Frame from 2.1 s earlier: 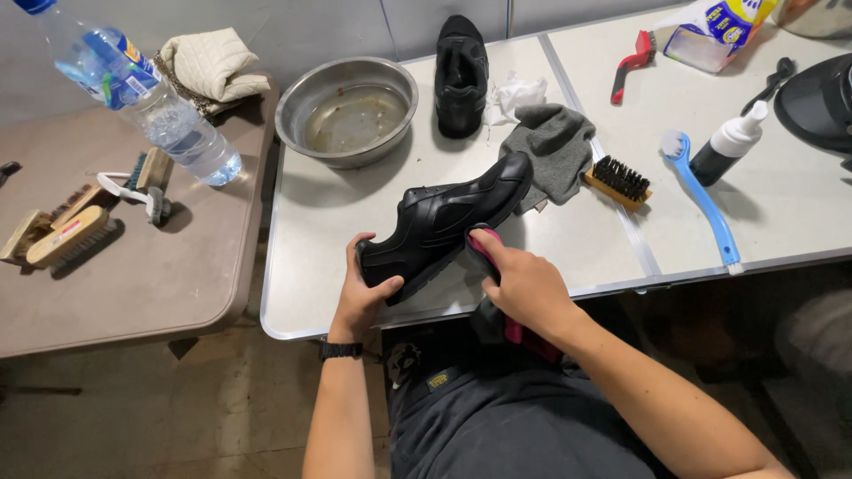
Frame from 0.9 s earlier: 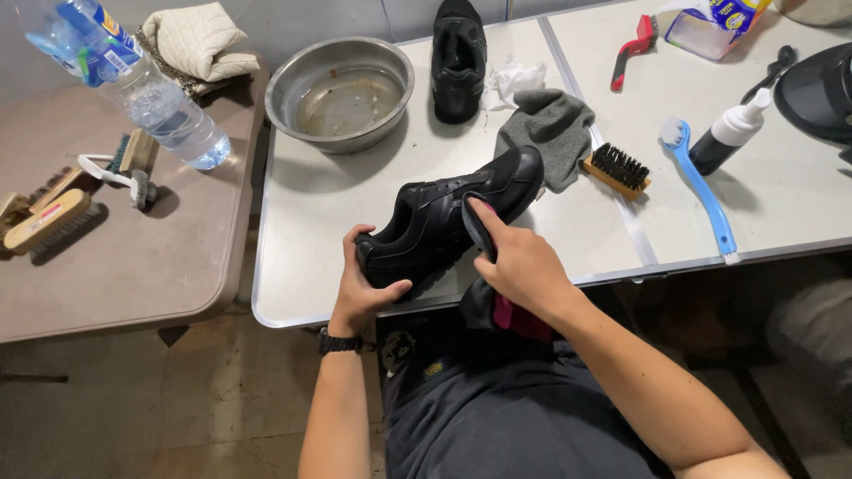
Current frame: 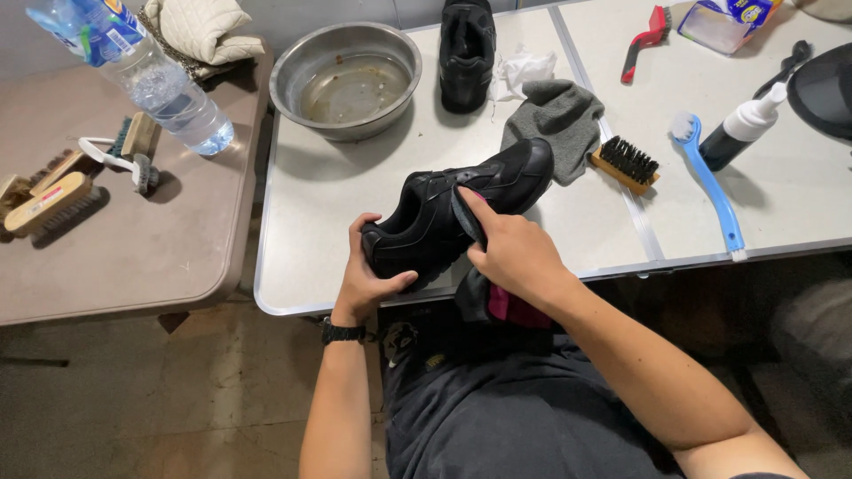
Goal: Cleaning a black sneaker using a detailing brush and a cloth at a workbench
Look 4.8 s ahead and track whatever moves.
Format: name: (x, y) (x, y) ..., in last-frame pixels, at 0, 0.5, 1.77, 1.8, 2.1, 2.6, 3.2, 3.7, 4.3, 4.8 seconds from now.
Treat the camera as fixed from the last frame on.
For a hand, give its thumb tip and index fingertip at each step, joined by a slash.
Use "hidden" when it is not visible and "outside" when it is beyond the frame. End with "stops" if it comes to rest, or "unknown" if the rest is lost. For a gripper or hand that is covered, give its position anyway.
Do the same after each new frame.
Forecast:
gray and pink cloth: (490, 282) (478, 286) (523, 284) (524, 284) (513, 281) (528, 284) (513, 278) (525, 286) (535, 285) (528, 288)
right hand: (480, 245)/(463, 190) (476, 267)/(454, 212) (518, 247)/(506, 192) (516, 248)/(502, 194) (512, 251)/(505, 188) (526, 234)/(522, 184) (519, 271)/(509, 214) (519, 261)/(516, 203) (536, 246)/(545, 195) (528, 259)/(524, 200)

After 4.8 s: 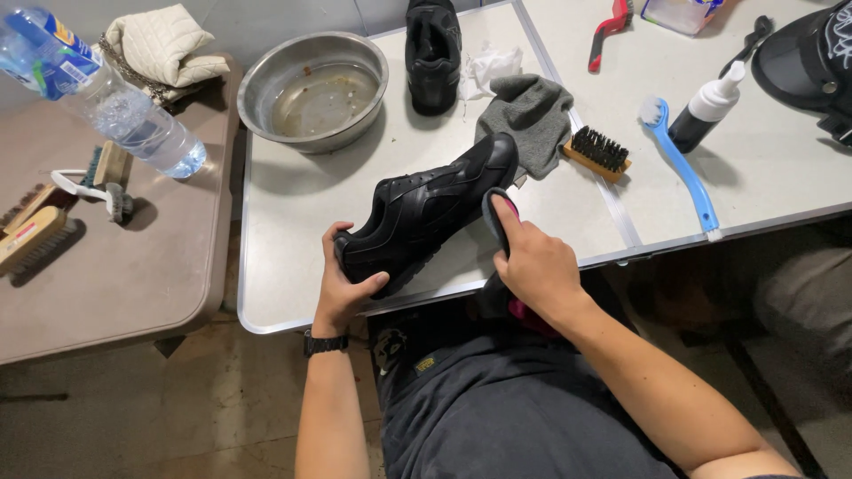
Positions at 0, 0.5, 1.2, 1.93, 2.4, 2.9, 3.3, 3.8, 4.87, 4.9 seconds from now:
black sneaker: (426, 216) (428, 217) (433, 220) (433, 226) (442, 227) (452, 231) (444, 220) (445, 220) (445, 208) (439, 207)
gray and pink cloth: (509, 285) (516, 282) (532, 265) (545, 261) (550, 270) (561, 260) (556, 260) (550, 260) (549, 268) (547, 270)
left hand: (389, 279)/(350, 227) (390, 281)/(351, 229) (396, 285)/(351, 230) (400, 291)/(355, 234) (404, 298)/(363, 238) (413, 304)/(386, 227) (407, 305)/(378, 234) (409, 298)/(391, 232) (418, 282)/(400, 244) (425, 286)/(418, 264)
right hand: (506, 256)/(497, 197) (506, 246)/(497, 185) (522, 226)/(515, 163) (531, 209)/(523, 151) (533, 223)/(533, 162) (547, 212)/(539, 159) (541, 207)/(538, 147) (533, 213)/(525, 150) (542, 220)/(552, 161) (543, 219)/(555, 161)

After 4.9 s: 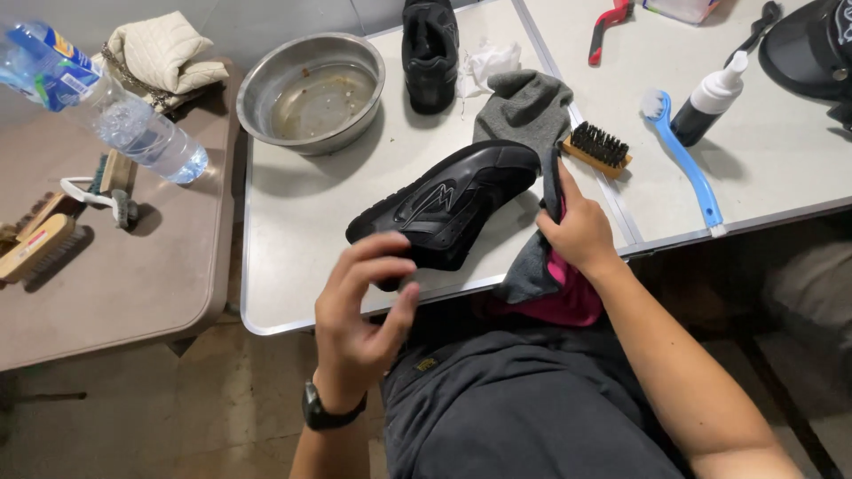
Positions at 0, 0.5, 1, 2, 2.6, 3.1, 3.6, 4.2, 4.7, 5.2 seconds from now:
gray and pink cloth: (549, 269) (546, 263) (551, 261) (546, 260) (552, 260) (529, 260) (525, 256) (517, 260) stops
right hand: (543, 218)/(555, 159) (542, 214)/(555, 159) (542, 214)/(555, 161) (543, 217)/(556, 163) (545, 220)/(560, 161) (511, 219)/(506, 156) (510, 218)/(487, 164) (500, 227)/(475, 175) (497, 218)/(483, 158) (486, 218)/(474, 158)

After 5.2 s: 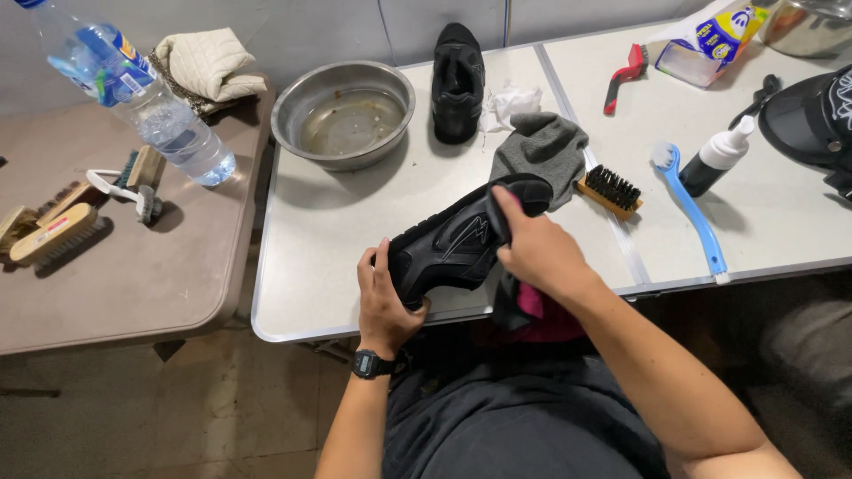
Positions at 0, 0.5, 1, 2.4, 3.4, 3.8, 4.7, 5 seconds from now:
gray and pink cloth: (527, 290) (518, 291) (511, 309) (511, 318) (527, 298) (518, 300) (492, 310) (505, 309)
right hand: (505, 251)/(497, 193) (507, 250)/(494, 197) (485, 273)/(462, 221) (503, 300)/(472, 249) (520, 262)/(504, 213) (514, 271)/(494, 225) (483, 291)/(461, 240) (504, 294)/(486, 245)

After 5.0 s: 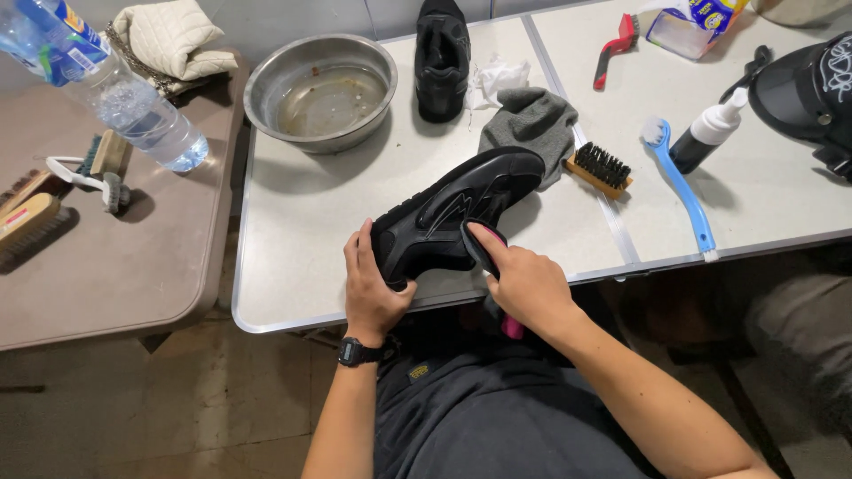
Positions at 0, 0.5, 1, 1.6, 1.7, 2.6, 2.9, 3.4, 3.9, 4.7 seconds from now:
gray and pink cloth: (495, 293) (500, 294) (498, 297) (513, 274) (526, 272) (531, 275) (502, 286) (524, 280) (526, 275) (488, 301)
right hand: (495, 277)/(475, 228) (491, 274)/(462, 227) (481, 276)/(453, 229) (503, 229)/(487, 179) (520, 222)/(507, 173) (525, 220)/(519, 164) (489, 251)/(467, 198) (515, 255)/(493, 206) (520, 241)/(502, 191) (464, 268)/(440, 216)

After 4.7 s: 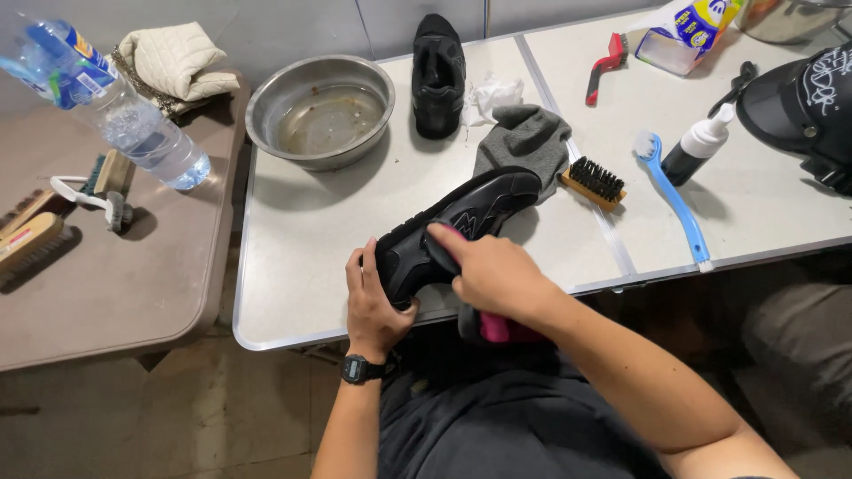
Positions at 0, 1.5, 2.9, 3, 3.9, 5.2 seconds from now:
gray and pink cloth: (485, 311) (523, 288) (529, 286) (523, 298) (524, 293) (514, 288)
right hand: (461, 278)/(436, 227) (507, 237)/(497, 180) (518, 250)/(498, 198) (514, 265)/(487, 216) (511, 257)/(491, 206) (504, 253)/(492, 208)

